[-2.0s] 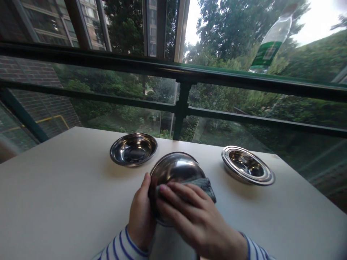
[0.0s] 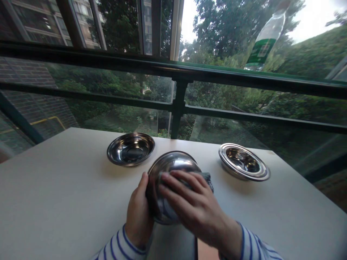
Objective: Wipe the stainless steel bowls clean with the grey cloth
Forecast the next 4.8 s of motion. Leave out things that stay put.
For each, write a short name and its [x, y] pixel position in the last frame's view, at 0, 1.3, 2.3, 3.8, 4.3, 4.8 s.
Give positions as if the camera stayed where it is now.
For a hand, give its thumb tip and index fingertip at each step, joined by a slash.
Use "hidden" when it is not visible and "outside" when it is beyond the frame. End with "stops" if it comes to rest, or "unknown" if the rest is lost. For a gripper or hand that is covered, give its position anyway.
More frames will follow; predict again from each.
stainless steel bowl: [173, 187] [174, 188] [170, 188] [162, 181] [165, 185] [173, 185]
grey cloth: [205, 181] [207, 179] [214, 174] [205, 181] [199, 183] [193, 185]
left hand: [151, 173]/[163, 170] [152, 173]/[163, 170] [148, 172]/[158, 168] [137, 172]/[149, 165] [141, 171]/[150, 164] [150, 173]/[162, 168]
right hand: [174, 202]/[160, 188] [175, 199]/[161, 185] [181, 187]/[170, 172] [175, 207]/[161, 196] [182, 189]/[172, 176] [166, 212]/[151, 196]

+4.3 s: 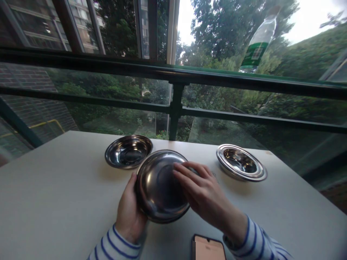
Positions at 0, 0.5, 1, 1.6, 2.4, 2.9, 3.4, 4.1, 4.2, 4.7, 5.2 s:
stainless steel bowl: [163, 186] [171, 186] [168, 185] [168, 188] [165, 186] [161, 188] [166, 182] [164, 186] [164, 184] [165, 181] [166, 179]
grey cloth: [196, 183] [190, 185] [189, 181] [206, 176] hidden hidden [177, 190] [169, 147] [187, 163] [170, 190] hidden
left hand: [139, 173]/[148, 166] [148, 175]/[160, 169] [146, 174]/[158, 168] [147, 172]/[157, 166] [143, 174]/[153, 169] [139, 171]/[154, 171] [145, 173]/[156, 169] [141, 171]/[150, 165] [140, 171]/[149, 166] [142, 173]/[150, 163] [140, 174]/[146, 171]
right hand: [180, 189]/[169, 177] [163, 213]/[148, 197] [167, 204]/[151, 190] [178, 189]/[167, 174] [163, 183]/[153, 167] [159, 178]/[149, 163] [157, 229]/[145, 221] [171, 159]/[162, 149] [186, 157]/[178, 145] [170, 231]/[152, 208] [138, 215]/[125, 191]

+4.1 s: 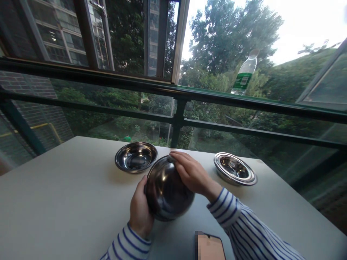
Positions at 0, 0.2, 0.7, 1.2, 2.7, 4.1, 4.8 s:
stainless steel bowl: [170, 188] [170, 187] [170, 185] [172, 182] [166, 184] [196, 180] [200, 193]
grey cloth: [175, 154] [190, 168] [176, 191] hidden [186, 182] [229, 196] [225, 198]
left hand: [150, 175]/[157, 170] [150, 175]/[157, 170] [150, 177]/[157, 168] [149, 177]/[155, 174] [146, 175]/[154, 168] [199, 188]/[195, 202] [223, 197]/[216, 196]
right hand: [177, 164]/[169, 156] [189, 163]/[182, 153] [177, 228]/[162, 206] [151, 210]/[140, 191] [197, 195]/[181, 183] [231, 184]/[228, 171] [227, 186]/[221, 172]

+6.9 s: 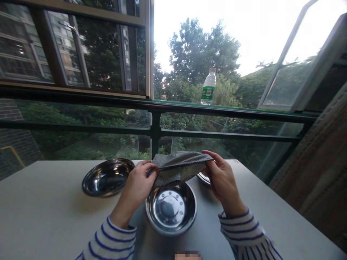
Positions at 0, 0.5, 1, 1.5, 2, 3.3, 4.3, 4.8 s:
grey cloth: [179, 168] [179, 185] [175, 176] [174, 177] [175, 177] [177, 186] [189, 179] [173, 194]
left hand: [158, 170]/[160, 169] [140, 151]/[137, 150] [148, 165]/[149, 158] [146, 161]/[147, 156] [158, 161]/[162, 164] [168, 177]/[168, 168] [149, 176]/[148, 181] [150, 204]/[154, 199]
right hand: [204, 156]/[202, 152] [206, 155]/[201, 153] [205, 163]/[203, 151] [209, 157]/[206, 163] [195, 162]/[192, 164] [200, 192]/[188, 190] [192, 176]/[186, 163] [180, 203]/[170, 188]

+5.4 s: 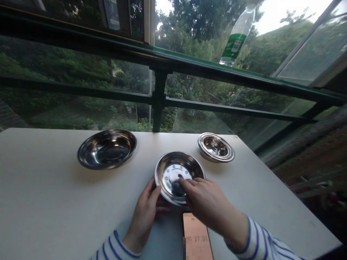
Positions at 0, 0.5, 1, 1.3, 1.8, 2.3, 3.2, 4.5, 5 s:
stainless steel bowl: [179, 178] [182, 181] [182, 180] [181, 181] [179, 179] [176, 178] [173, 178] [168, 175] [170, 179]
grey cloth: [183, 183] [174, 200] [167, 196] [174, 202] [165, 196] [171, 200] [159, 198] [165, 197] [180, 193]
left hand: [164, 187]/[161, 176] [163, 190]/[160, 181] [163, 187]/[161, 180] [163, 186]/[159, 178] [159, 183]/[157, 176] [159, 184]/[154, 175] [154, 180]/[152, 172] [151, 176]/[153, 174] [151, 177]/[153, 176]
right hand: [190, 195]/[179, 184] [183, 211]/[173, 208] [173, 211]/[166, 198] [177, 215]/[172, 206] [174, 212]/[167, 196] [180, 212]/[177, 206] [168, 215]/[161, 200] [172, 209]/[167, 201] [185, 203]/[185, 202]

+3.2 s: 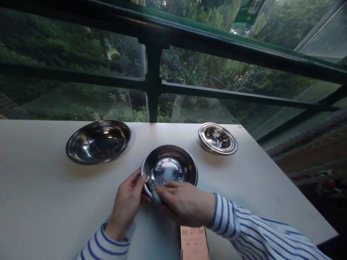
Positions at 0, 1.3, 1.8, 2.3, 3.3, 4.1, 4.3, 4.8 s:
stainless steel bowl: [169, 173] [165, 170] [167, 173] [165, 178] [168, 184] [167, 177] [167, 175] [169, 171]
grey cloth: [155, 193] [162, 191] [177, 187] [180, 174] [176, 152] [175, 185] [149, 187] [151, 171]
right hand: [164, 209]/[157, 195] [168, 204]/[163, 195] [182, 197]/[183, 195] [190, 183]/[190, 182] [175, 168]/[177, 168] [182, 194]/[184, 195] [156, 198]/[154, 202] [153, 165]/[147, 161]

